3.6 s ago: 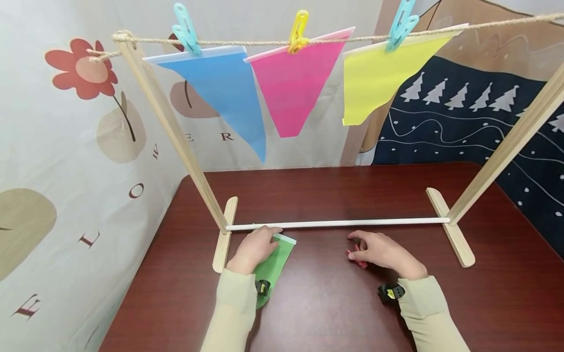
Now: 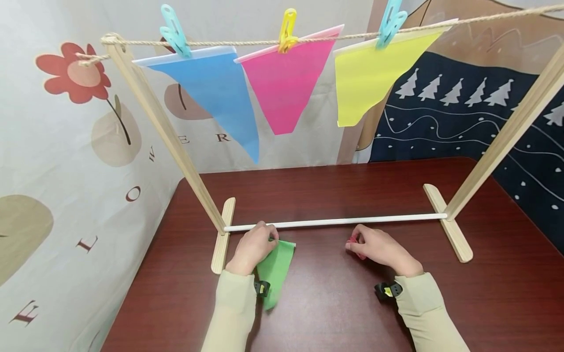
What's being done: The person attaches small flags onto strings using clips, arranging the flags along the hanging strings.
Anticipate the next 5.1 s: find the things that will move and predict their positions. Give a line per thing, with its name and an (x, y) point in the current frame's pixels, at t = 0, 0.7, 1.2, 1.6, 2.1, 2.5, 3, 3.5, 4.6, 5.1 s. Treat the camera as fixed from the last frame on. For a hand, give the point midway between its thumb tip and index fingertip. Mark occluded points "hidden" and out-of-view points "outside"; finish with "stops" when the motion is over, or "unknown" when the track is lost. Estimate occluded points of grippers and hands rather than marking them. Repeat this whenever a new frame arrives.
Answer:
green triangular flag: (276, 267) (298, 247) (294, 254) (292, 251) (292, 254) (285, 265) (286, 260) (277, 267) (278, 266) (271, 265)

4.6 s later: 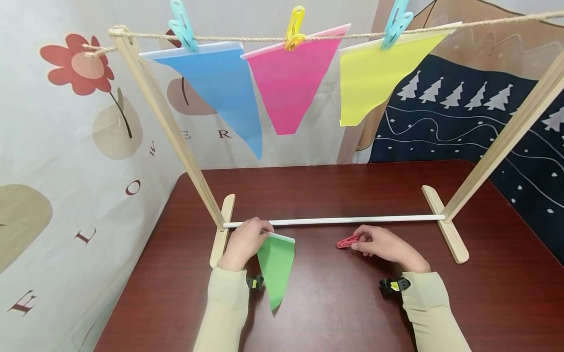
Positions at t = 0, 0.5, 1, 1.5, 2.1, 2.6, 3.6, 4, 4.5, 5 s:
green triangular flag: (277, 263) (271, 262) (273, 255) (279, 259) (294, 250) (300, 255) (322, 252) (326, 255) (338, 244) (343, 239)
red clothespin: (349, 241) (352, 239) (355, 237) (356, 235) (357, 233) (362, 231) (377, 221) (381, 220) (386, 214) (395, 210)
left hand: (263, 235) (262, 234) (262, 230) (261, 230) (264, 228) (272, 227) (290, 225) (298, 224) (306, 217) (312, 209)
right hand: (346, 244) (349, 242) (351, 239) (352, 238) (352, 236) (359, 233) (374, 224) (379, 222) (384, 216) (394, 211)

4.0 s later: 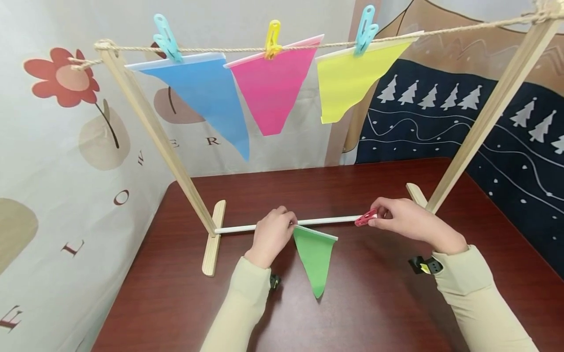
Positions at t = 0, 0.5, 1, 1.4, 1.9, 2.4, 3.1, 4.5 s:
green triangular flag: (316, 254) (326, 243) (331, 237) (333, 231) (333, 222) (338, 206) (350, 196) (396, 165)
red clothespin: (367, 217) (370, 211) (378, 207) (386, 201) (391, 197) (394, 185) (401, 174) (433, 124)
left hand: (287, 225) (295, 218) (301, 210) (306, 205) (310, 196) (308, 187) (320, 177) (361, 133)
right hand: (364, 220) (368, 213) (377, 208) (384, 204) (389, 200) (392, 188) (401, 177) (438, 122)

